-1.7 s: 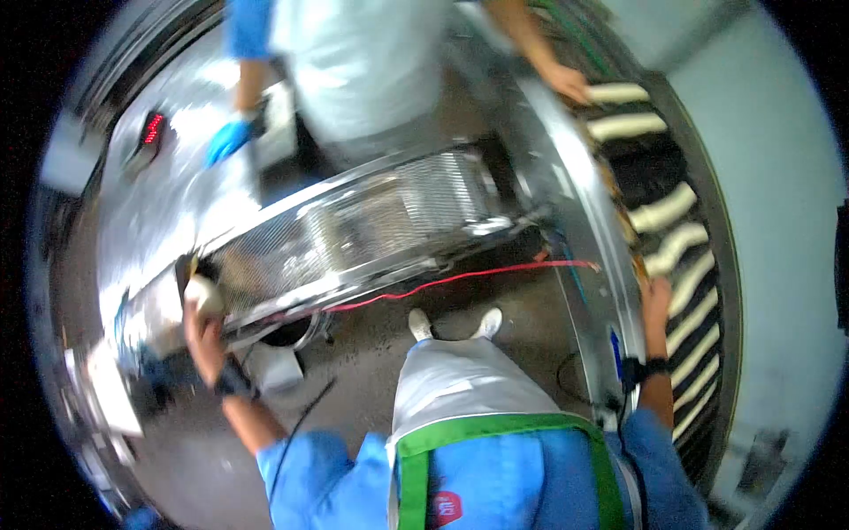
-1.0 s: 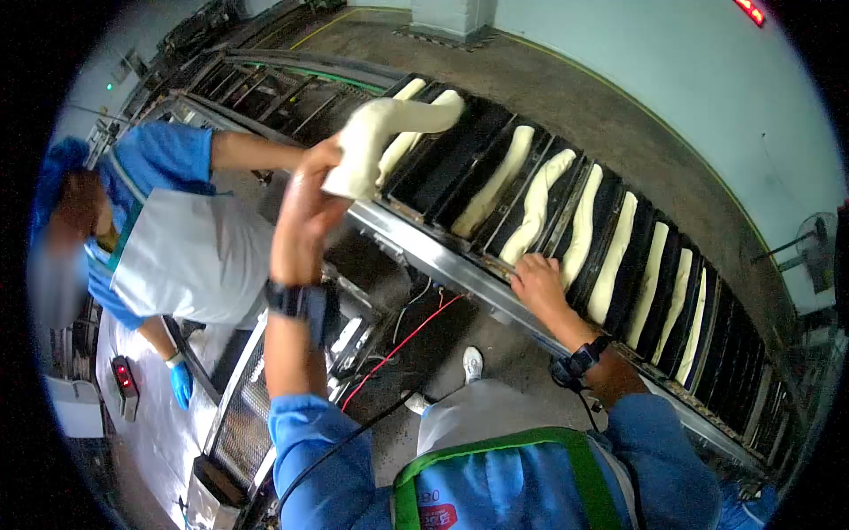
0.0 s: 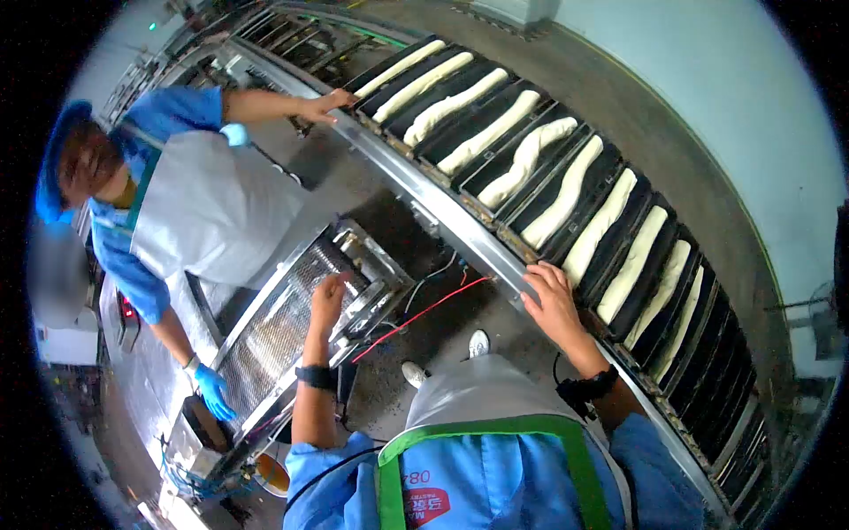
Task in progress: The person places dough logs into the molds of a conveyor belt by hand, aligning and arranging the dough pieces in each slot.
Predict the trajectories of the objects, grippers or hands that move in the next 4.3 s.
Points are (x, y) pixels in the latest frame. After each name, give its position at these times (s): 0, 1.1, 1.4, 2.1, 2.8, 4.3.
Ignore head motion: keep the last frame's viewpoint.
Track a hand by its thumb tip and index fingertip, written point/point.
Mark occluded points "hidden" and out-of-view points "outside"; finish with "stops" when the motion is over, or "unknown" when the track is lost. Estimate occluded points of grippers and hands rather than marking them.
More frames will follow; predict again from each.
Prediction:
pale dough log: hidden hidden hidden hidden (215, 431) (675, 172)
left hand: (341, 286)/(346, 276) (259, 449)/(256, 439) (260, 449)/(257, 442) (248, 446)/(240, 439) (221, 420)/(228, 431) (647, 197)/(636, 156)
right hand: (526, 296)/(529, 276) (390, 397)/(385, 390) (374, 406)/(369, 396) (385, 405)/(382, 392) (413, 390)/(413, 377) (633, 352)/(640, 345)

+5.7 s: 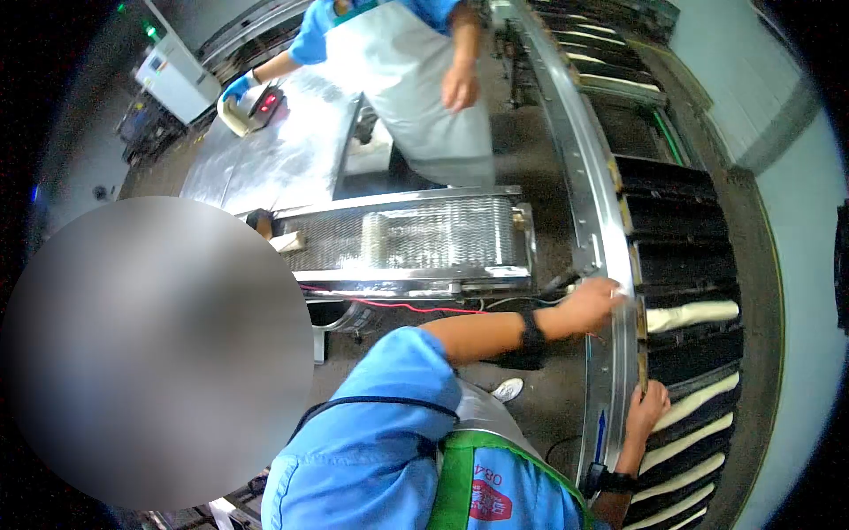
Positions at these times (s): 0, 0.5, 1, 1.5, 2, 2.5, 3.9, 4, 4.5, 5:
pale dough log: (287, 242) (283, 239) (322, 230) (735, 293) (716, 363) (714, 347) stops
left hand: (605, 309)/(622, 298) (305, 231)/(290, 251) (298, 249)/(294, 223) (702, 274)/(719, 251) (679, 352)/(681, 350) (576, 347)/(587, 335) (323, 256)/(322, 249) (303, 251)/(301, 250) (287, 239)/(292, 247) (291, 240)/(294, 234)
right hand: (641, 387)/(650, 383) (639, 392)/(650, 397) (636, 393)/(650, 389) (648, 390)/(655, 389) (654, 389)/(662, 388) (654, 381)/(665, 374) (662, 378)/(677, 376) (662, 379)/(677, 379) (662, 377)/(680, 376) (652, 371)/(665, 372)

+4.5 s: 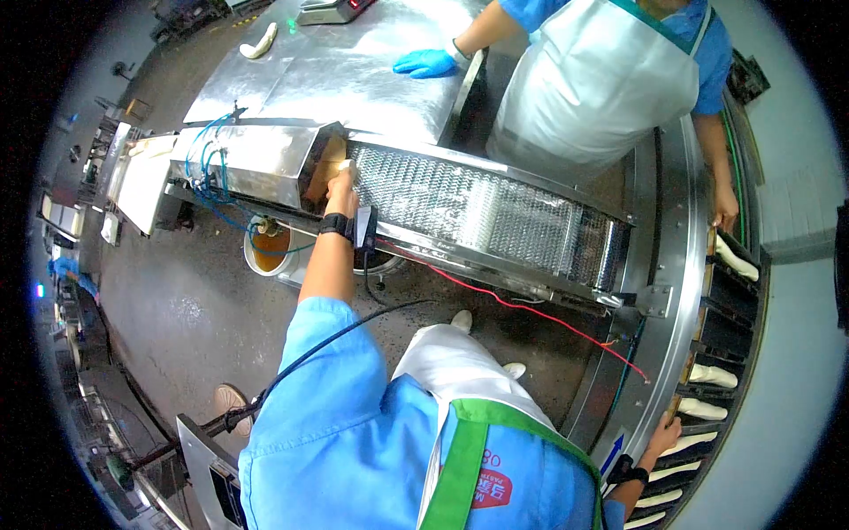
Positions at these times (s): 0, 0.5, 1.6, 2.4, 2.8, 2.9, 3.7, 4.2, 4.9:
pale dough log: (345, 166) (367, 172) (738, 333) (742, 333) (737, 329) (740, 334) (741, 318) stops
left hand: (347, 165)/(347, 175) (363, 174)/(364, 165) (724, 299)/(736, 293) (739, 349)/(746, 331) (708, 336)/(718, 325) (701, 341)/(719, 335) (680, 362)/(683, 345) (410, 298)/(406, 283) (338, 215)/(315, 224)
right hand: (666, 415)/(676, 417) (665, 410)/(673, 413) (677, 415)/(684, 413) (676, 413)/(683, 413) (676, 415)/(683, 415) (675, 415)/(682, 415) (674, 417)/(682, 415) (670, 410)/(681, 405) (639, 429)/(652, 421)

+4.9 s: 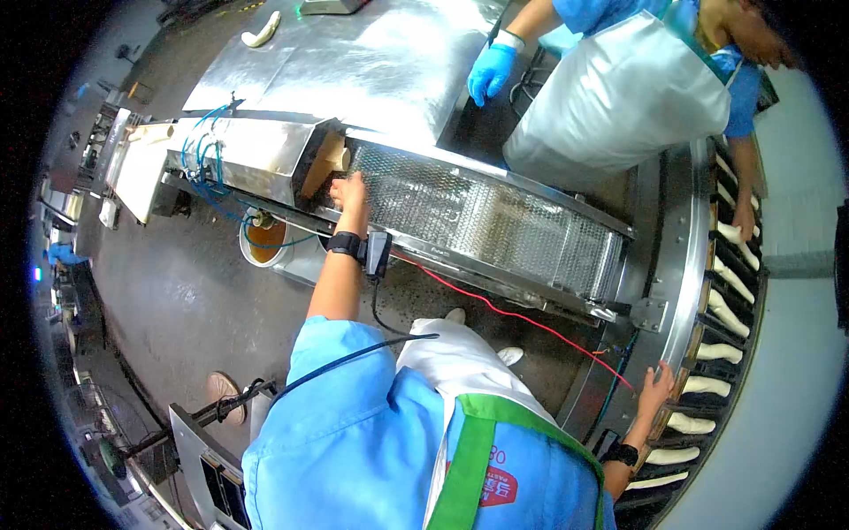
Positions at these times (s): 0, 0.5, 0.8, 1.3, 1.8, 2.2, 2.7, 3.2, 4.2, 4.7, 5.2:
pale dough log: (341, 159) (348, 174) (353, 185) (623, 293) (768, 431) (714, 476) (687, 524) (634, 481) (712, 332) stops
left hand: (361, 171)/(336, 182) (351, 153)/(335, 160) (346, 187)/(345, 166) (597, 396)/(612, 329) (727, 492)/(734, 486) (695, 526)/(698, 523) outside (639, 494)/(631, 497) (642, 441)/(649, 441) (479, 292)/(482, 274) (391, 233)/(371, 227)
right hand: (650, 371)/(662, 363) (642, 376)/(650, 371) (630, 397)/(635, 394) (633, 451)/(640, 448) outside outside outside outside (601, 507)/(599, 513) (608, 486)/(606, 495) (608, 472)/(620, 480)

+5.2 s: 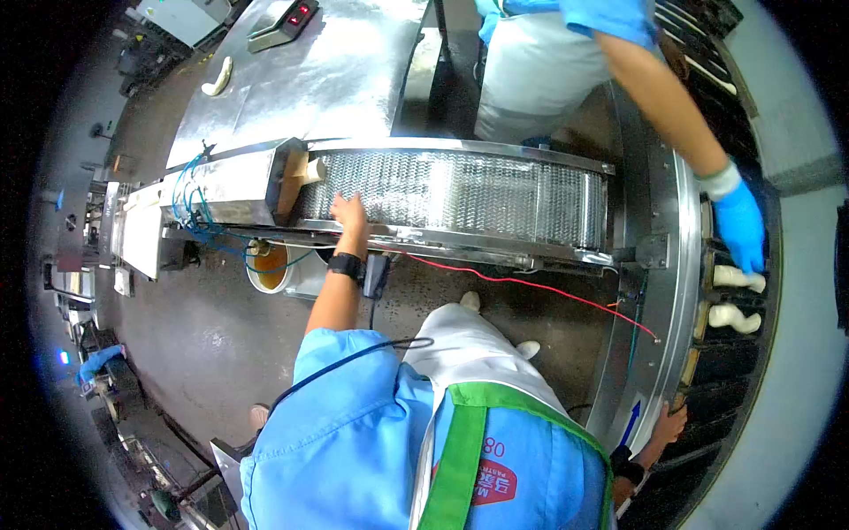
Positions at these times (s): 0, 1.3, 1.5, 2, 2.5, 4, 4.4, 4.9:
pale dough log: (312, 171) (791, 303) (812, 304) (748, 297) (737, 304) stops
left hand: (358, 191)/(338, 192) (776, 285)/(774, 268) (798, 290)/(800, 290) (715, 295)/(729, 282) (708, 293)/(716, 297) (358, 201)/(357, 192) (356, 198)/(353, 191) (321, 179)/(315, 184)
right hand: (667, 403)/(682, 409) (689, 370)/(694, 371) (693, 361)/(698, 361) (696, 355)/(700, 356) (695, 352)/(701, 351) (698, 350)/(699, 365) (696, 352)/(699, 360) (695, 364)/(698, 375)

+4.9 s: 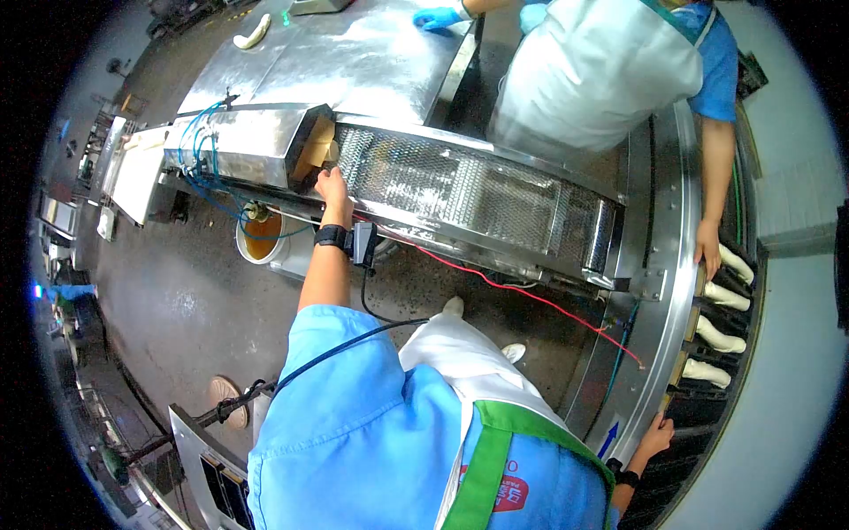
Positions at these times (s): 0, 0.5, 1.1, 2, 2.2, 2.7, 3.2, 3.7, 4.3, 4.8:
pale dough log: (330, 155) (342, 154) (578, 151) (744, 418) (751, 401) (776, 413) (763, 470) (763, 470) hidden hidden
left hand: (336, 166)/(327, 169) (356, 144)/(326, 164) (494, 178)/(491, 138) (702, 371)/(704, 359) (700, 361)/(716, 347) (725, 328)/(726, 322) (655, 376)/(656, 364) (615, 428)/(621, 410) (459, 398)/(462, 379) (378, 338)/(371, 309)
right hand: (661, 414)/(662, 424) (661, 414)/(659, 427) (667, 400)/(670, 404) (685, 398)/(688, 393) (681, 417)/(690, 410) (647, 500)/(655, 501) outside (629, 518)/(629, 518) (645, 513)/(649, 512) (643, 514)/(647, 515)

